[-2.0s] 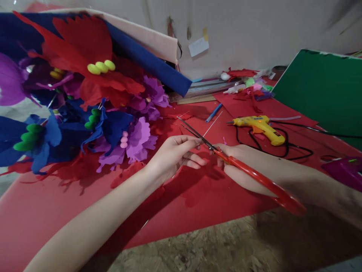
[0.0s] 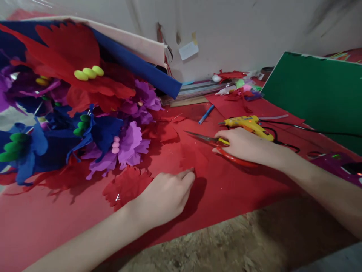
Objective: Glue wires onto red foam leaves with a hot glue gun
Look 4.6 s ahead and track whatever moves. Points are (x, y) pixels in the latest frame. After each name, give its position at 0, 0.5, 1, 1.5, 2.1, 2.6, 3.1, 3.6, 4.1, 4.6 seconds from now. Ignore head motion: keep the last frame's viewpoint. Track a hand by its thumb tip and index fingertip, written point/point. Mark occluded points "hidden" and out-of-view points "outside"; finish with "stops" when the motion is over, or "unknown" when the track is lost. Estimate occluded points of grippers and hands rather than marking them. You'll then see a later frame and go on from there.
scissors with red and yellow handles: (222, 144) (207, 137) stops
thin silver wire: hidden hidden (167, 195) (188, 179) (195, 183) stops
red foam leaf: (191, 157) (191, 175) (186, 184) (188, 186) stops
left hand: (185, 185)/(189, 188) (181, 176)/(179, 180) (176, 166)/(172, 169) (186, 157)/(183, 159) (184, 172)/(190, 164) (186, 186)/(190, 178) (192, 195)/(191, 175) stops
right hand: (214, 149)/(217, 144) (199, 169)/(191, 169) (199, 194)/(188, 190) (199, 186)/(194, 190) (202, 188)/(198, 193) (201, 182)/(198, 174) (198, 186)/(193, 163) (198, 187)/(192, 163) (199, 183)/(194, 165) (199, 184)/(193, 171)

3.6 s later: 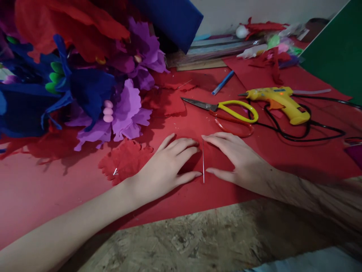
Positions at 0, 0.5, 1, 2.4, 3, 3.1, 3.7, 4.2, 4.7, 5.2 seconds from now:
yellow hot glue gun: (279, 100) (279, 100) (279, 100) (278, 98) (291, 81) (287, 85) (258, 114) (239, 134) stops
left hand: (200, 174)/(199, 153) (199, 175)/(200, 153) (199, 174)/(200, 153) (208, 185)/(204, 147) (207, 185)/(203, 149) (207, 185)/(203, 149) (208, 186)/(203, 143) (209, 187)/(203, 145) stops
right hand: (207, 168)/(202, 140) (209, 163)/(204, 142) (209, 164)/(202, 150) (281, 112)/(287, 111) (290, 101)/(291, 101) unknown

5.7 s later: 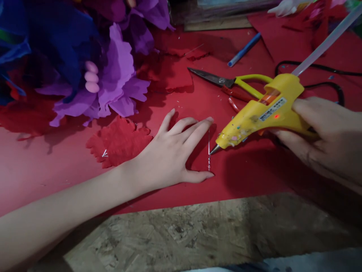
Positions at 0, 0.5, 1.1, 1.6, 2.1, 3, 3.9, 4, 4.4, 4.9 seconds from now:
yellow hot glue gun: (265, 112) (273, 101) (278, 94) (269, 100) (273, 94) (265, 103) (267, 119) (262, 123) (271, 119) (268, 115)
left hand: (212, 178)/(210, 122) (212, 177)/(210, 122) (212, 178)/(207, 139) (213, 178)/(207, 140) (213, 178)/(205, 141) (213, 178)/(205, 141) (211, 177)/(207, 136) (212, 178)/(207, 136) (212, 178)/(207, 138) (212, 178)/(206, 139)
right hand: (275, 133)/(276, 118) (278, 124)/(282, 102) (254, 132)/(286, 114) (265, 128)/(280, 101) (265, 118)/(283, 107) (256, 137)/(274, 110) (254, 150)/(277, 126) (256, 152)/(277, 130) (257, 151)/(278, 128) (258, 148)/(274, 121)

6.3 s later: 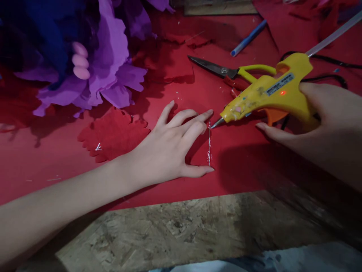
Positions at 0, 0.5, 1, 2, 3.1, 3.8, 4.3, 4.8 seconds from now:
yellow hot glue gun: (273, 91) (270, 91) (269, 96) (280, 85) (291, 77) (350, 50) outside outside
left hand: (212, 172)/(208, 133) (212, 172)/(210, 133) (212, 173)/(207, 135) (211, 172)/(207, 133) (210, 172)/(201, 139) (211, 172)/(201, 137) (201, 143)/(200, 139) (194, 139)/(199, 139)
right hand: (254, 124)/(282, 112) (251, 122)/(278, 106) (253, 127)/(275, 107) (255, 120)/(292, 111) (274, 114)/(299, 78) (341, 77)/(357, 71) (194, 71)/(183, 67) unknown

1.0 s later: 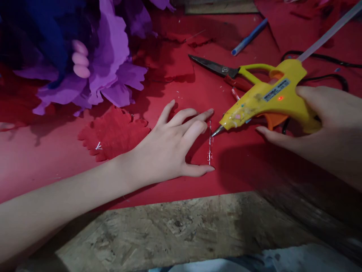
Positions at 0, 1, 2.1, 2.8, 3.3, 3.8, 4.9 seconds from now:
yellow hot glue gun: (270, 95) (281, 85) (288, 79) (347, 52) (359, 51) stops
red foam leaf: (169, 63) (169, 63) (169, 63) (169, 63) (171, 62) hidden (188, 111)
left hand: (212, 172)/(207, 134) (212, 171)/(207, 132) (211, 172)/(202, 138) (211, 171)/(202, 136) (201, 142)/(200, 139) (195, 138)/(199, 138) (196, 105)/(204, 109)
right hand: (254, 127)/(276, 107) (256, 119)/(292, 111) (275, 114)/(300, 78) (342, 76)/(358, 71) (195, 70)/(184, 66) unknown

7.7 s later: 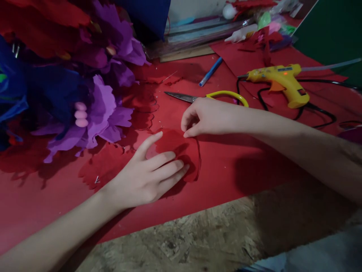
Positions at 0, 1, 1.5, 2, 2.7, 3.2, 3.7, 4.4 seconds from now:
red foam leaf: (178, 151) (179, 151) (180, 151) (181, 151) (181, 152) (181, 158) (182, 158) (188, 163)
left hand: (176, 168)/(189, 170) (179, 170)/(192, 170) (179, 172)/(194, 169) (183, 183)/(197, 174) (180, 185)/(198, 177) (185, 188)/(200, 161) (187, 163)/(193, 143) (172, 153)/(178, 138)
right hand: (185, 138)/(187, 136) (186, 137)/(187, 134) (186, 136)/(186, 135) (185, 136)/(184, 135) (187, 133)/(182, 133) (204, 130)/(201, 133) (197, 149)/(200, 147) (190, 156)/(191, 145)

